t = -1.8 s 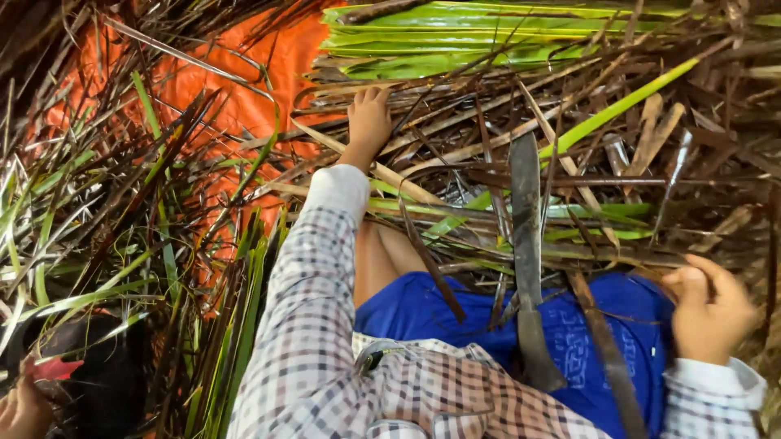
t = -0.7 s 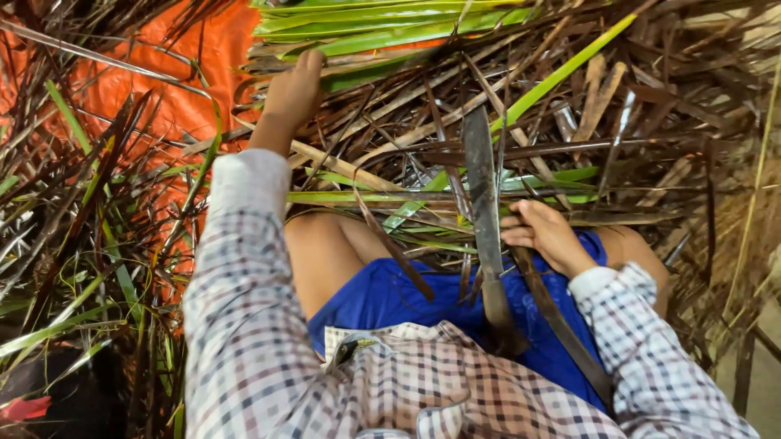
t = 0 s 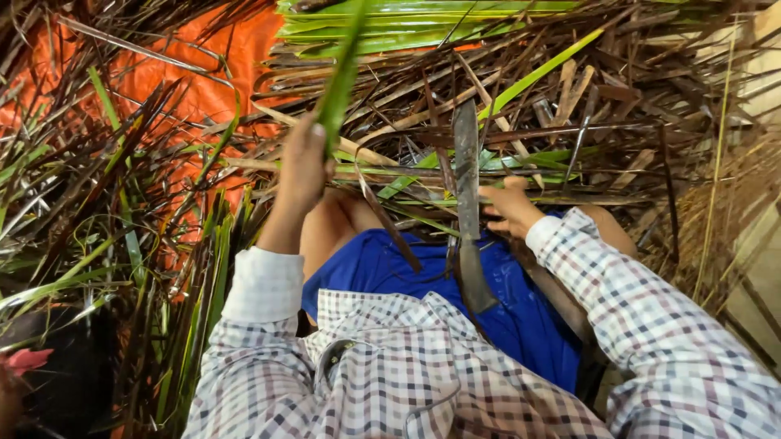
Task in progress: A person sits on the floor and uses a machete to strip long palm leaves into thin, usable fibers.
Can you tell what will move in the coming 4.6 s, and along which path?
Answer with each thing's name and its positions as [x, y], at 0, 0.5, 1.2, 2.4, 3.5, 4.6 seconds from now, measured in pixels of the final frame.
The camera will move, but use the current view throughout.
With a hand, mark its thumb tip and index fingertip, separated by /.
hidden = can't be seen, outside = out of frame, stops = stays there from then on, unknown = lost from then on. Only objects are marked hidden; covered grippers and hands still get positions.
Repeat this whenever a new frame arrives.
machete: [469, 205] [468, 201] [477, 171] [431, 167] [409, 175] [418, 173]
long green palm leaf: [345, 61] [327, 46] [374, 56] [408, 25] [516, 87] [524, 104]
left hand: [317, 131]/[326, 116] [330, 116]/[345, 118] [374, 137]/[384, 135] [406, 127]/[410, 101] [422, 179]/[408, 180] [400, 179]/[405, 198]
right hand: [477, 188]/[509, 182] [466, 189]/[488, 188] [474, 185]/[472, 179] [456, 202]/[431, 183] [446, 222]/[412, 210] [452, 211]/[422, 203]

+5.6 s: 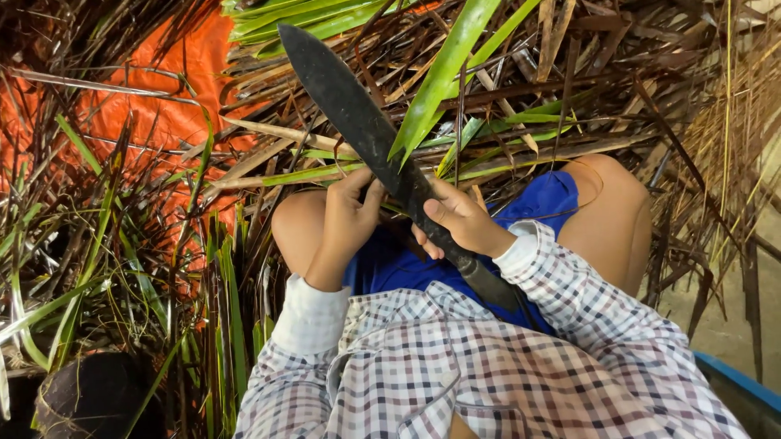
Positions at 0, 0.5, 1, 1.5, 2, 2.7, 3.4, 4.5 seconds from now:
machete: [393, 167] [383, 171] [388, 154] [380, 161] [459, 140] [433, 138] [443, 132] [423, 131]
long green palm leaf: [454, 59] [483, 81] [490, 89] [486, 89] [498, 104] [520, 93] [507, 104] [506, 107]
left hand: [376, 180]/[392, 173] [395, 189]/[407, 187] [405, 192]/[419, 173] [396, 189]/[403, 208] [368, 219]/[368, 228] [425, 173]/[428, 165] [346, 204]/[349, 205] [436, 159]/[440, 160]
right hand: [427, 201]/[400, 182] [424, 211]/[419, 157] [431, 205]/[426, 159] [428, 215]/[423, 163] [470, 166]/[466, 133] [455, 191]/[463, 138] [463, 178]/[468, 129] [456, 191]/[456, 142]

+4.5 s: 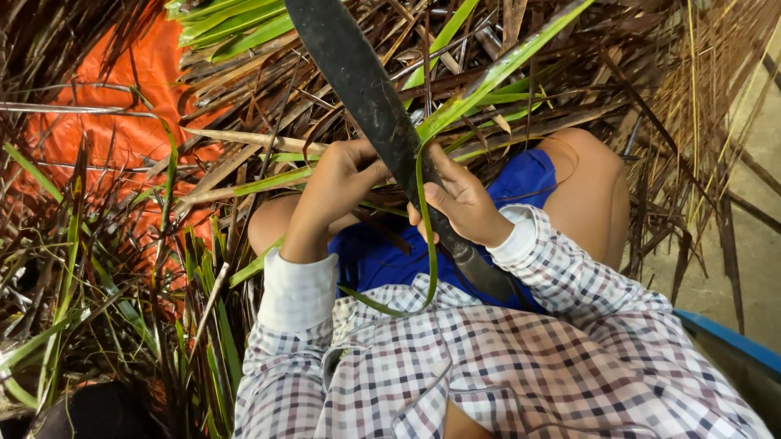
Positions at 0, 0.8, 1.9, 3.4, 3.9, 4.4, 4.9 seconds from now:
machete: [388, 128] [404, 126] [391, 131] [460, 115] [478, 114] [509, 107] [516, 98]
long green palm leaf: [470, 95] [464, 104] [451, 117] [363, 187] [323, 193] [300, 211] [99, 162]
left hand: [404, 157]/[408, 157] [382, 177]/[387, 158] [393, 164]/[405, 158] [292, 240]/[296, 231] [213, 270]/[221, 260] [152, 301]/[163, 297] [91, 242]/[92, 231]
right hand: [429, 187]/[423, 137] [433, 188]/[429, 134] [434, 192]/[432, 133] [471, 153]/[476, 102] [485, 141]/[493, 90] [513, 128]/[522, 77] [516, 120]/[542, 69]

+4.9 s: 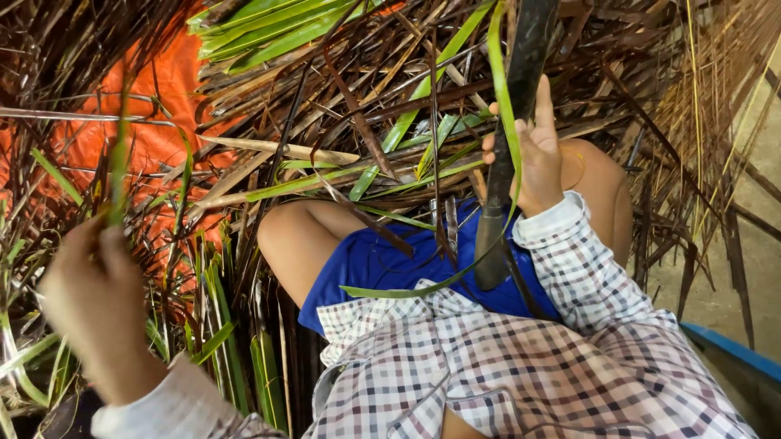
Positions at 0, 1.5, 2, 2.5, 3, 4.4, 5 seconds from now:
machete: [516, 104] [434, 107] [474, 92] [511, 94] [416, 121] [376, 147] [378, 151]
long green palm leaf: [120, 159] [407, 146] [424, 153] [286, 222] [355, 101] [476, 109] [474, 114]
left hand: [108, 234]/[110, 223] [424, 149]/[417, 121] [390, 198]/[388, 174] [247, 272]/[251, 273] [360, 168]/[341, 121] [386, 180]/[392, 187] [380, 188]/[398, 175]
right hand: [516, 124]/[542, 76] [447, 150]/[438, 131] [471, 134]/[466, 118] [505, 119]/[501, 102] [429, 185]/[421, 159] [412, 196]/[397, 199] [414, 200]/[391, 192]

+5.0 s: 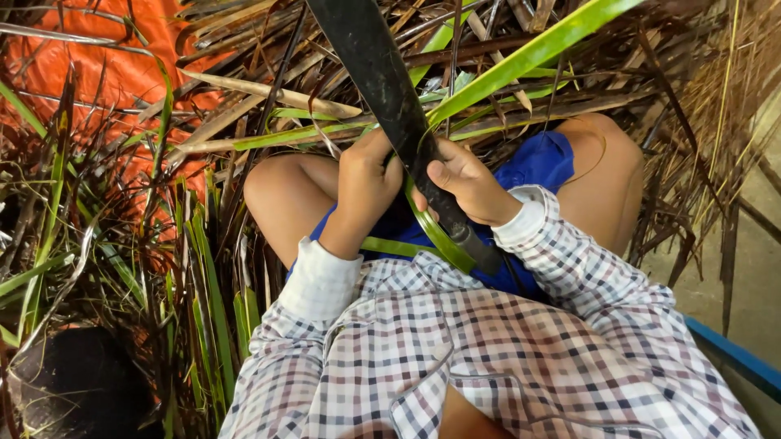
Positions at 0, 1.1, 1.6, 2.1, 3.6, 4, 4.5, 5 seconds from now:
machete: [394, 104] [399, 93] [464, 84] [418, 91] [492, 81] [443, 84] [428, 88] [480, 82]
long green palm leaf: [506, 71] [499, 71] [510, 70] [496, 89] [529, 73] [510, 91] stops
left hand: [390, 148]/[411, 135] [396, 154]/[416, 140] [356, 174]/[373, 150] [403, 156]/[414, 142] [355, 158]/[354, 146] [430, 145]/[432, 134] [419, 136]/[429, 135] [396, 148]/[400, 144]
right hand: [429, 164]/[403, 153] [430, 155]/[423, 106] [473, 144]/[480, 90] [446, 175]/[452, 110] [490, 143]/[511, 77] [460, 172]/[474, 105] [455, 173]/[458, 111] [484, 152]/[496, 91]

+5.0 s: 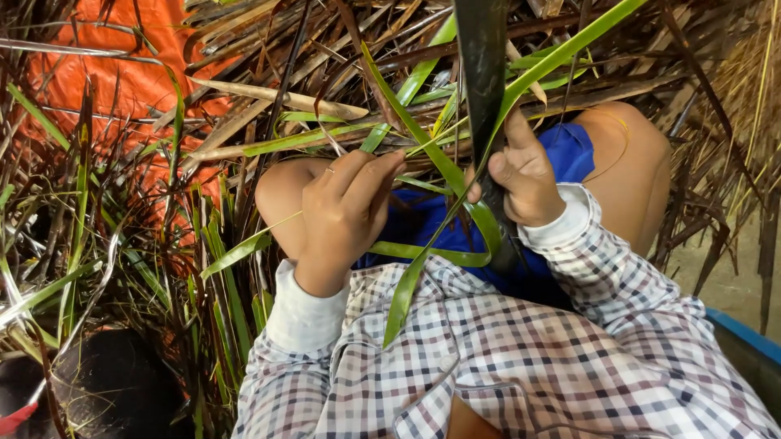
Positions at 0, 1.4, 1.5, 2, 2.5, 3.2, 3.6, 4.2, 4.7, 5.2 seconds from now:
machete: [486, 85] [511, 83] [496, 81] [467, 87] [490, 76] [506, 79] [505, 77] [530, 70] [545, 75] [551, 78]
long green palm leaf: [512, 94] [474, 116] [466, 119] [444, 143] [442, 145] [406, 143] [383, 148] [323, 163] [296, 166] [268, 173]
left hand: [397, 163]/[401, 159] [385, 152]/[379, 135] [412, 144]/[411, 130] [418, 151]/[425, 145] [369, 170]/[377, 166] [301, 180]/[309, 179] [258, 193]/[266, 192] [211, 214]/[212, 208] [177, 215]/[182, 215] [162, 219]/[165, 218]
right hand: [491, 159]/[503, 94] [507, 139]/[517, 86] [496, 149]/[503, 98] [478, 177]/[480, 122] [495, 171]/[504, 119] [505, 155]/[521, 99] [504, 152]/[518, 94] [517, 145]/[547, 75] [539, 134]/[536, 87] [544, 127]/[561, 66]

